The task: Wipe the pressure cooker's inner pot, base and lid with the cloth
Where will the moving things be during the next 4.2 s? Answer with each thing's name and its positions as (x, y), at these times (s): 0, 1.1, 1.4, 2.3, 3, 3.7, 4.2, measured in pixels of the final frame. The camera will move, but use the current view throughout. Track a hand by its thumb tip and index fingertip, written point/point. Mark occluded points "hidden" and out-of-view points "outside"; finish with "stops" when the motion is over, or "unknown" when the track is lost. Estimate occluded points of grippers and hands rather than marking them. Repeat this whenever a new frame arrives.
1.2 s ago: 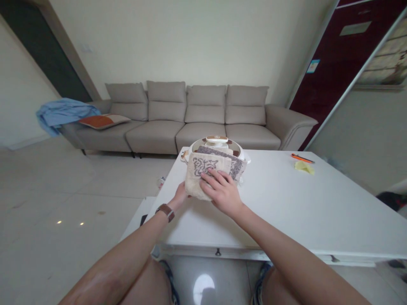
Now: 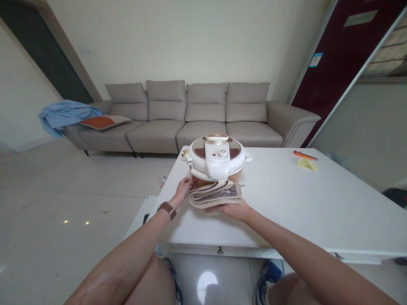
beige patterned cloth: hidden (217, 202) (209, 195) (242, 184) (263, 184) (244, 185) (243, 190)
left hand: (194, 183)/(192, 184) (186, 182)/(185, 181) (184, 181)/(183, 182) (189, 183)/(188, 181) (191, 183)/(191, 181) stops

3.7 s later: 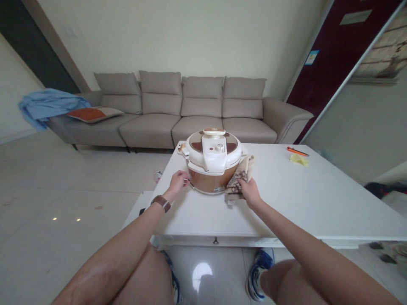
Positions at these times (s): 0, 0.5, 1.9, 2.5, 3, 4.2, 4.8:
beige patterned cloth: (239, 179) (238, 183) (224, 190) (206, 193) (197, 196) (246, 183) (247, 182)
left hand: (187, 178)/(187, 176) (189, 177)/(188, 176) (189, 177)/(189, 177) (182, 176)/(182, 175) (178, 177)/(177, 176) (192, 166)/(188, 168) (194, 168)/(190, 169)
right hand: (238, 180)/(239, 176) (240, 181)/(241, 177) (228, 188)/(228, 181) (210, 189)/(212, 182) (197, 194)/(197, 187) (251, 178)/(251, 173) (253, 176)/(254, 172)

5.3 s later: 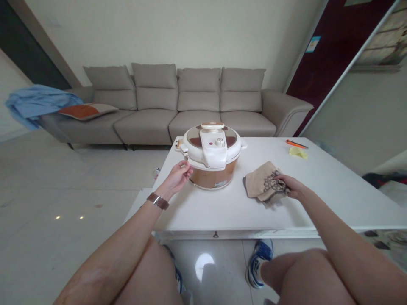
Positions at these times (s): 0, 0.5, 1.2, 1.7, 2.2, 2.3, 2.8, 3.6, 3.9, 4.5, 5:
beige patterned cloth: (265, 184) (272, 190) stops
left hand: (193, 164)/(187, 166) (193, 164)/(187, 165) (190, 165)/(190, 166) (195, 171)/(191, 169) (178, 152)/(178, 151) (178, 150)/(179, 151) (179, 150)/(182, 148) (188, 165)/(190, 163) (184, 158)/(188, 162) (191, 160)/(198, 166) (206, 167)/(212, 170)
right hand: (273, 181)/(270, 180) (285, 180)/(287, 180) (224, 173)/(223, 179) (229, 169)/(228, 174) (228, 168)/(226, 175) (228, 168)/(226, 175) (230, 166)/(229, 173) (242, 142)/(241, 153) (235, 152)/(232, 164) (239, 151)/(241, 160) (247, 152)/(251, 158)

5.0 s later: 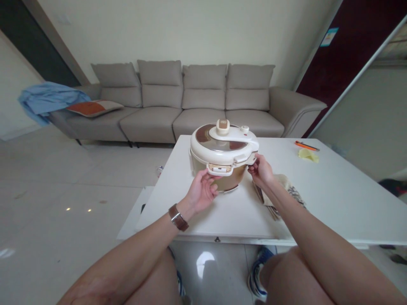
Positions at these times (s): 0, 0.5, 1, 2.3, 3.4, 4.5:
beige patterned cloth: (282, 194) (282, 194) (277, 196) (246, 147) (257, 150) (224, 141)
left hand: (209, 170)/(215, 172) (206, 171)/(211, 176) (209, 172)/(217, 173) (203, 176)/(208, 180) (207, 181)/(207, 183) (204, 195)/(203, 199)
right hand: (253, 154)/(257, 161) (277, 166)/(278, 171) (289, 187)/(288, 190) (245, 160)/(241, 149) (261, 160)/(257, 155) (240, 154)/(234, 142)

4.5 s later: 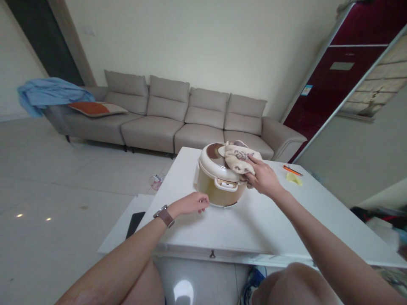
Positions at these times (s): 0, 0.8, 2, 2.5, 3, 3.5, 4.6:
beige patterned cloth: (240, 160) (239, 175) (281, 172) (253, 176) (298, 180) (258, 179) (259, 180)
left hand: (210, 206)/(207, 209) (212, 208)/(211, 211) (210, 211)/(210, 213) stops
right hand: (245, 171)/(240, 160) (239, 193)/(231, 177) (291, 177)/(283, 173) (256, 190)/(251, 178) (310, 182)/(303, 178) (256, 186)/(256, 175) (259, 192)/(255, 177)

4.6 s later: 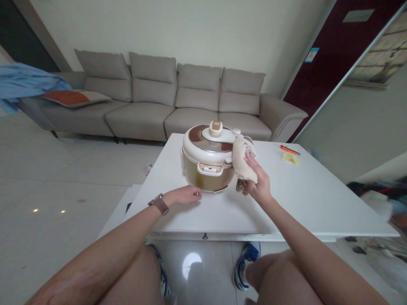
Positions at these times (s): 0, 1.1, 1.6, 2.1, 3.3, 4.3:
beige patterned cloth: (244, 163) (229, 189) (218, 199) (235, 197) (231, 190) (235, 190)
right hand: (247, 176)/(242, 159) (231, 183)/(229, 178) (221, 191)/(217, 187) (243, 180)/(239, 182) (230, 188)/(230, 183) (239, 183)/(238, 181)

